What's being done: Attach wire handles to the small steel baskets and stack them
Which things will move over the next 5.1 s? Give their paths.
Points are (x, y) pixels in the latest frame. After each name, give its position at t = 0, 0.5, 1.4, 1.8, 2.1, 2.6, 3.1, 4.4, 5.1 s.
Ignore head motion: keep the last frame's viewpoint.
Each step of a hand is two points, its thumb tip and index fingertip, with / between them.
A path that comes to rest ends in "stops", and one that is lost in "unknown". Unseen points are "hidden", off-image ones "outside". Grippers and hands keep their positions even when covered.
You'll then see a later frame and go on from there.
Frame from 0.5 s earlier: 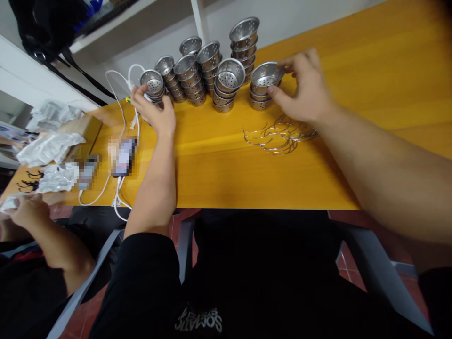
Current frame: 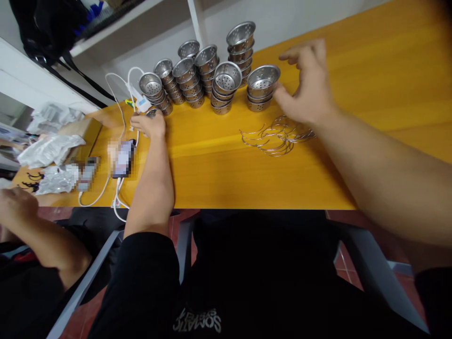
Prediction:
small perforated steel basket: (150, 114) (150, 112) (144, 105) (214, 106) (225, 117) (226, 115) (236, 127) (230, 122) (232, 115)
curved wire handle: hidden hidden hidden hidden (253, 138) (251, 130) (251, 103) (251, 97) (247, 106)
left hand: (158, 114)/(141, 112) (159, 114)/(142, 111) (157, 107)/(135, 99) (225, 123)/(206, 84) (234, 135)/(226, 94) (231, 130)/(227, 105) (237, 145)/(243, 117) (236, 138)/(236, 105) (242, 130)/(233, 95)
right hand: (271, 92)/(272, 63) (285, 80)/(287, 56) (281, 78)/(282, 66) unknown

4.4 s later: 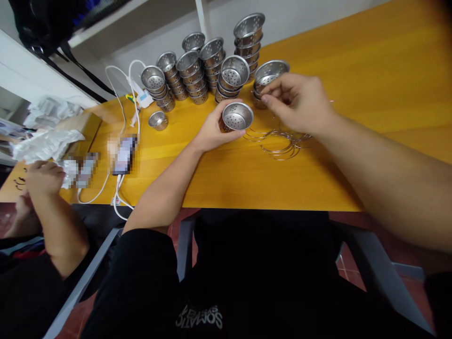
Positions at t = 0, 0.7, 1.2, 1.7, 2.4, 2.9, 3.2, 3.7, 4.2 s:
small perforated steel basket: (237, 118) (237, 112) (240, 114) (243, 116) (241, 116) (240, 117) (237, 112) (236, 112) (252, 80)
curved wire handle: (257, 93) (253, 102) (251, 103) (247, 110) (242, 119) (241, 122) (242, 113) (238, 115) hidden
left hand: (240, 136)/(240, 102) (246, 128)/(238, 91) (248, 131)/(241, 98) (257, 132)/(243, 99) (249, 128)/(247, 97) (248, 129)/(245, 100) (248, 121)/(243, 91) (247, 123)/(240, 95) (243, 119)/(233, 86)
right hand: (255, 100)/(256, 100) (247, 104)/(242, 106) (243, 105)/(242, 108) (241, 109)/(243, 103) (241, 126)/(254, 115) (240, 124)/(251, 117) (241, 118)/(248, 112) (241, 128)/(243, 121) (256, 106)/(257, 95)

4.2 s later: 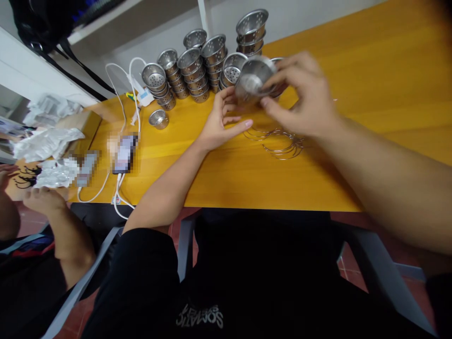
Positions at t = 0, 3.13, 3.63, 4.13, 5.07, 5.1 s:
small perforated steel basket: (255, 78) (275, 63) stops
small perforated steel basket: (159, 120) (159, 120) (163, 113) (167, 108) (232, 109) (232, 110)
left hand: (245, 117)/(235, 84) (222, 96)/(213, 107) (164, 108)/(146, 105) (182, 117)/(160, 100) (241, 125)/(229, 99) (240, 125)/(229, 99)

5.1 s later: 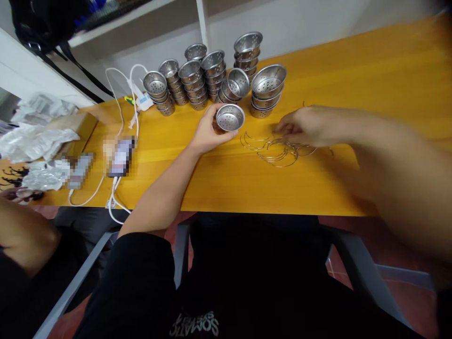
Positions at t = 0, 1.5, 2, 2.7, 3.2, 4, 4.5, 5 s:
small perforated steel basket: (230, 119) (232, 118) (235, 123) (239, 127) (236, 127) (235, 125) (230, 120) (230, 120)
curved wire handle: (276, 134) (247, 111) (245, 114) (237, 128) (236, 130) (236, 129) (235, 123) (233, 121)
left hand: (237, 133)/(227, 108) (234, 135)/(232, 104) (248, 135)/(239, 106) (252, 140)/(241, 116) (246, 146)/(241, 118) (245, 143)/(241, 116) (240, 135)/(234, 108) (239, 133)/(233, 102)
right hand: (284, 135)/(279, 140) (239, 113)/(245, 115) (235, 117)/(241, 117) (234, 117)/(239, 117) (230, 129)/(248, 124) (235, 129)/(247, 127) (238, 125)/(240, 123) (237, 130)/(234, 122)

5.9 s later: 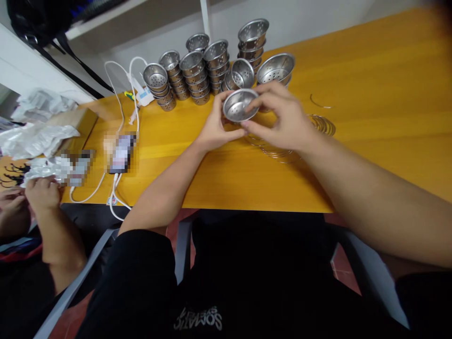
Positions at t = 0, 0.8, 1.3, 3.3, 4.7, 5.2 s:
small perforated steel basket: (240, 105) (273, 64) (275, 67) hidden (344, 26) (341, 28)
stack of steel baskets: (238, 76) (238, 76) (237, 80) (244, 88) (282, 61) (282, 62)
stack of steel baskets: hidden (266, 96) (266, 96) hidden (311, 64) (309, 66)
left hand: (246, 123)/(233, 87) (231, 110)/(218, 77) (240, 98)/(231, 66) (246, 109)/(234, 76) (270, 94)/(271, 80) (243, 82)/(246, 68)
right hand: (241, 124)/(242, 114) (262, 93)/(271, 61) (262, 98)/(270, 57) unknown

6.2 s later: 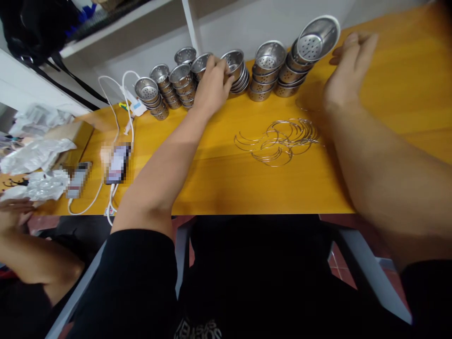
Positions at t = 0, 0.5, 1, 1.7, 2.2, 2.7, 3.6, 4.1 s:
small perforated steel basket: (232, 62) (238, 49) (237, 43) (218, 114) (224, 117) (226, 120) (228, 119) (230, 124)
curved wire handle: hidden hidden hidden hidden hidden (273, 141) (250, 104) (243, 113)
left hand: (235, 85)/(226, 78) (247, 79)/(231, 65) (229, 75)/(229, 56) (225, 123)/(207, 94) (230, 132)/(219, 106) (232, 136)/(224, 109) (232, 134)/(224, 106) (237, 142)/(229, 110)
right hand: (358, 38)/(341, 47) (343, 47)/(338, 50) (333, 45)/(331, 51) unknown

